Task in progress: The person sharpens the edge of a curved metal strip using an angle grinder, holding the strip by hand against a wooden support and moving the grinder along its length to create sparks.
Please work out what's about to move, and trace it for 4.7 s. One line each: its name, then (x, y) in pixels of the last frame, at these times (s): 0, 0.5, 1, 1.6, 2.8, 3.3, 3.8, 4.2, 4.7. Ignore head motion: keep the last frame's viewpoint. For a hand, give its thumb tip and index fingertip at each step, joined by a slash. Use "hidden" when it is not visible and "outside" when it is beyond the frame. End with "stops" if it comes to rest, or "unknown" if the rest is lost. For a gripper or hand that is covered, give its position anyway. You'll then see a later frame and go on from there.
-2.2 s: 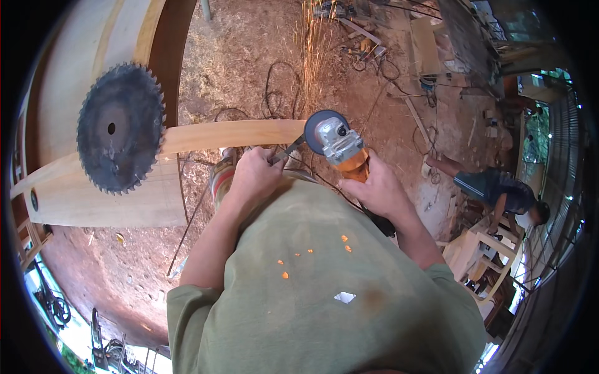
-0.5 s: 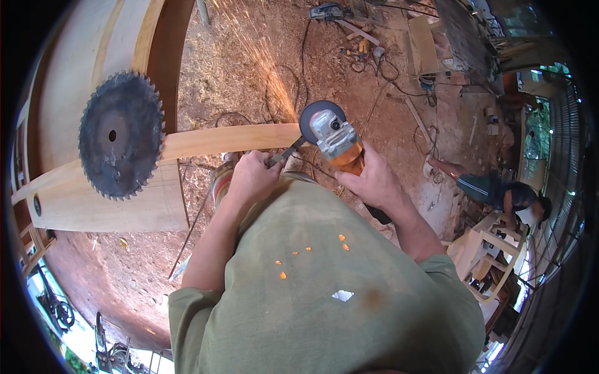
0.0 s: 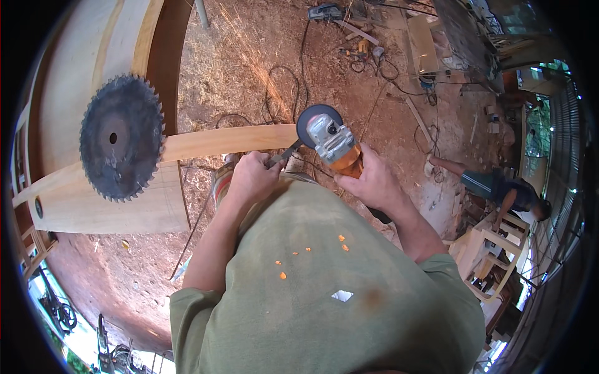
orange angle grinder: (338, 150) (336, 150) (337, 150) (339, 144) (337, 148) (339, 150) (339, 151) (340, 147) (349, 144)

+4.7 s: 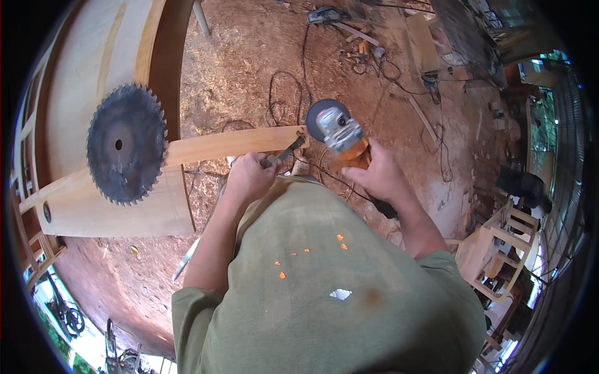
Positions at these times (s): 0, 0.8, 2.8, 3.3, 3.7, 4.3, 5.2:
orange angle grinder: (348, 143) (339, 120) (339, 123) (338, 126) stops
left hand: (280, 160)/(264, 174) (274, 153)/(259, 157) stops
right hand: (347, 171)/(354, 144) (350, 147)/(351, 122) (354, 145)/(353, 121) (354, 146)/(354, 124) (353, 147)/(351, 123) (352, 148)/(348, 121) (349, 153)/(351, 128)

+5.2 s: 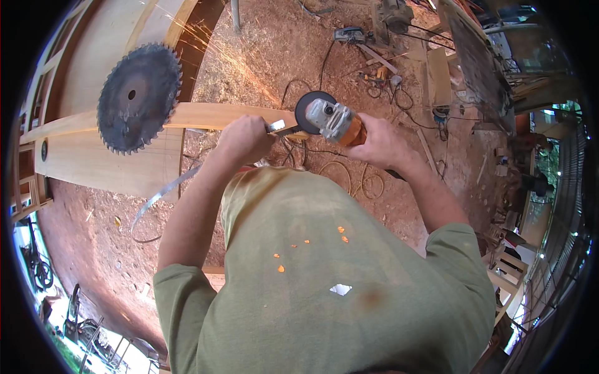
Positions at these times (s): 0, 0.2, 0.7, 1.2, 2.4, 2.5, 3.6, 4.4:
orange angle grinder: (341, 125) (340, 126) (347, 116) (341, 130) (390, 132) (388, 136) (342, 156) (340, 149)
long curved metal strip: (282, 133) (281, 134) (281, 134) (285, 137) (278, 135) (275, 138) (282, 145) (283, 148)
left hand: (274, 137)/(260, 141) (275, 137)/(260, 142) (275, 138)/(259, 144) (281, 145)/(263, 154) (276, 142)/(269, 154) (274, 145)/(268, 156) (280, 151)/(264, 164) (279, 154)/(267, 165)
right hand: (348, 150)/(354, 128) (351, 148)/(355, 129) (351, 142)/(357, 125) (345, 157)/(352, 138) (391, 125)/(383, 124) (391, 132)/(382, 131) (338, 182)/(345, 157) (336, 175)/(343, 152)

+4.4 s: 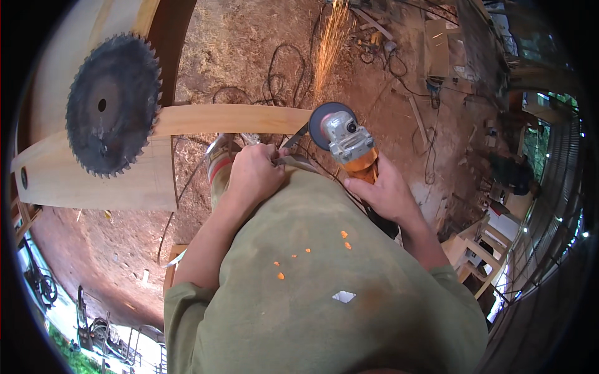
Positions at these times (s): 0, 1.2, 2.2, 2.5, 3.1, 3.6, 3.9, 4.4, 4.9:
orange angle grinder: (354, 151) (356, 145) (352, 140) stops
right hand: (351, 182)/(356, 151) (349, 175)/(356, 147) (348, 167)/(358, 140) stops

